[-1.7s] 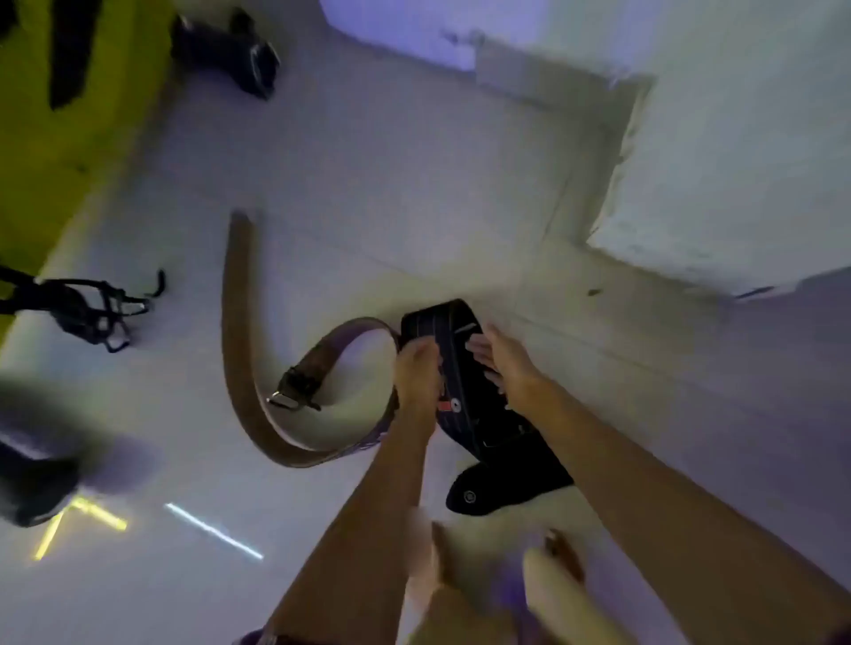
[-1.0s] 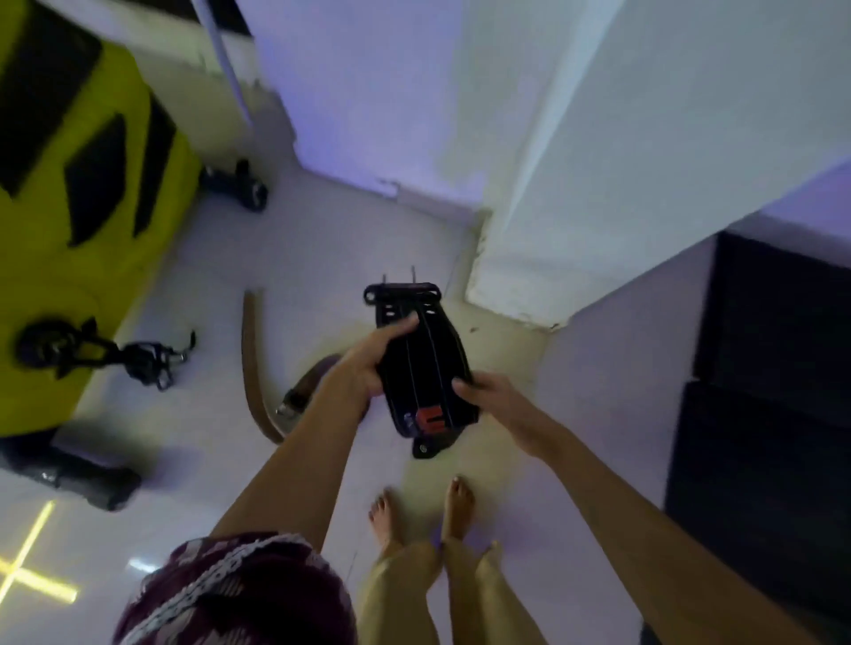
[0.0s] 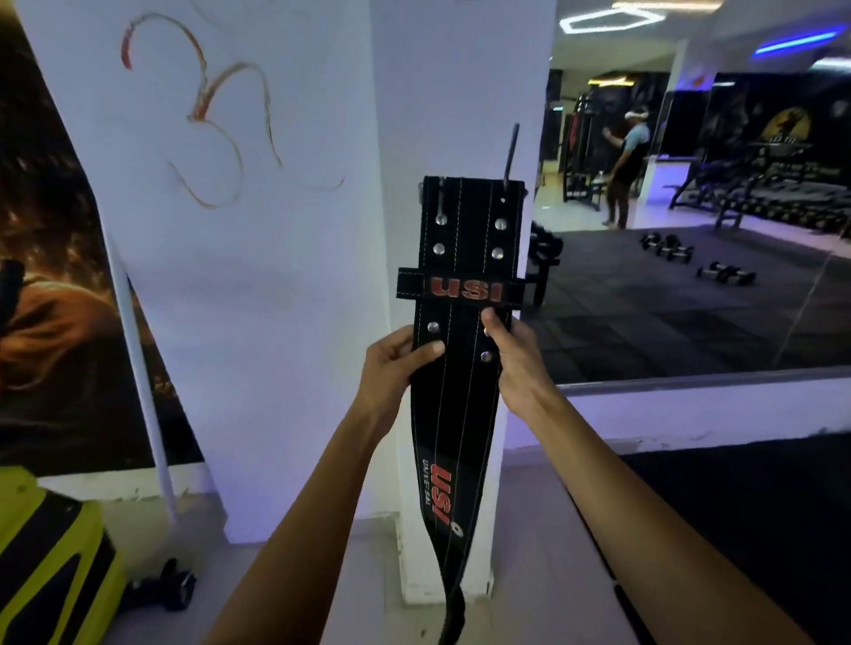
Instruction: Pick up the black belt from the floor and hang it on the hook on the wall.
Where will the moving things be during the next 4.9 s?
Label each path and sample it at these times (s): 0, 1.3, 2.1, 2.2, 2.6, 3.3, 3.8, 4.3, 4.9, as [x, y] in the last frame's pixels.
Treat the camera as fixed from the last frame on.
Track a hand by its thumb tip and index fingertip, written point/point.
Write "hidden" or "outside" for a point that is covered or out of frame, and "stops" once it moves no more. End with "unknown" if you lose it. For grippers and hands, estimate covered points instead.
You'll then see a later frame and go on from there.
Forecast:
black USI weightlifting belt: [452, 432] [501, 373] [523, 406] [524, 417] [520, 428] [523, 456] [529, 459] [520, 451] [472, 216]
left hand: [441, 352]/[445, 340] [495, 229]/[499, 226] [502, 419]/[501, 416] [497, 481]/[498, 474] [509, 286]/[505, 286] [511, 293]/[516, 292] [476, 238]/[499, 227] [452, 230]/[481, 256] outside
right hand: [476, 311]/[464, 312] [516, 415]/[510, 403] [558, 238]/[555, 254] [559, 245]/[558, 261] [535, 283]/[525, 278] [554, 219]/[517, 255] [554, 223]/[533, 240] [515, 238]/[510, 241] outside/[522, 0]

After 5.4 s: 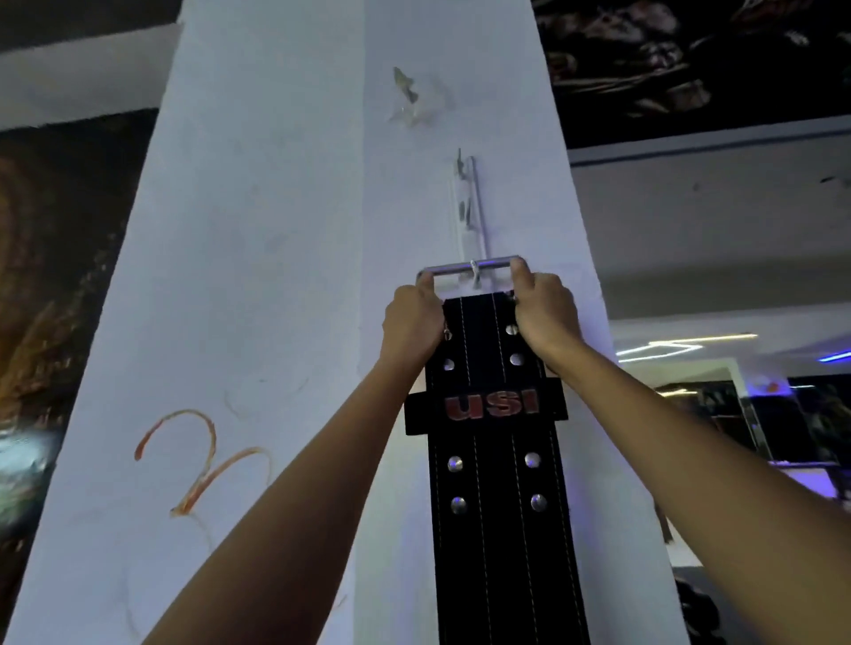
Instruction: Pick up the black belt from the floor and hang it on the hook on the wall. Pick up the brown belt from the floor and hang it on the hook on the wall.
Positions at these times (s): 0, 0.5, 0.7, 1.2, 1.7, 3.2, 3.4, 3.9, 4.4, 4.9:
black USI weightlifting belt: [500, 519] [486, 518] [475, 535] hidden hidden hidden hidden hidden hidden hidden
left hand: [424, 269]/[436, 301] [455, 298]/[442, 318] [454, 287]/[444, 307] outside outside unknown
right hand: [520, 255]/[511, 297] [494, 277]/[506, 307] [495, 275]/[505, 304] outside outside unknown

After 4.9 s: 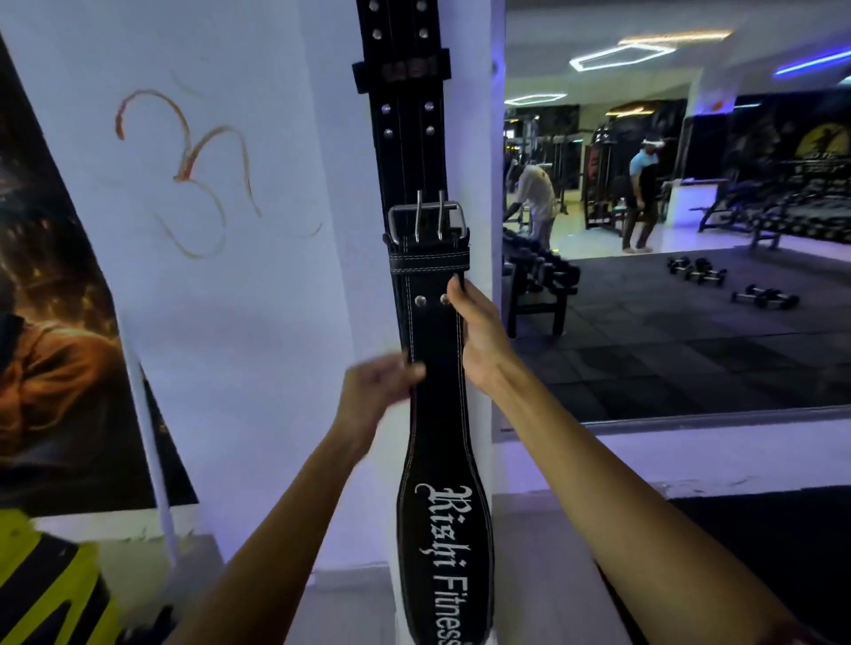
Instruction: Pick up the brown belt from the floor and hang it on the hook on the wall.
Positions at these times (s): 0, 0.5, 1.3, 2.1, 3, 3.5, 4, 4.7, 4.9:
brown and black Rishi Fitness belt: [441, 459] [443, 427] [450, 456] [441, 449] [445, 492] [437, 496] [443, 493] [385, 298] [391, 199]
left hand: [427, 379]/[425, 384] [435, 303]/[438, 294] [435, 450]/[436, 457] [438, 327]/[438, 311] [445, 409]/[451, 385] [391, 274]/[429, 299] [404, 268]/[423, 306] [346, 71]/[348, 89] outside/[362, 20]
right hand: [441, 278]/[425, 277] [460, 357]/[458, 354] [455, 309]/[447, 300] [456, 362]/[451, 352] [480, 297]/[465, 313] [440, 308]/[431, 306] [445, 275]/[428, 303] [423, 78]/[406, 139] outside

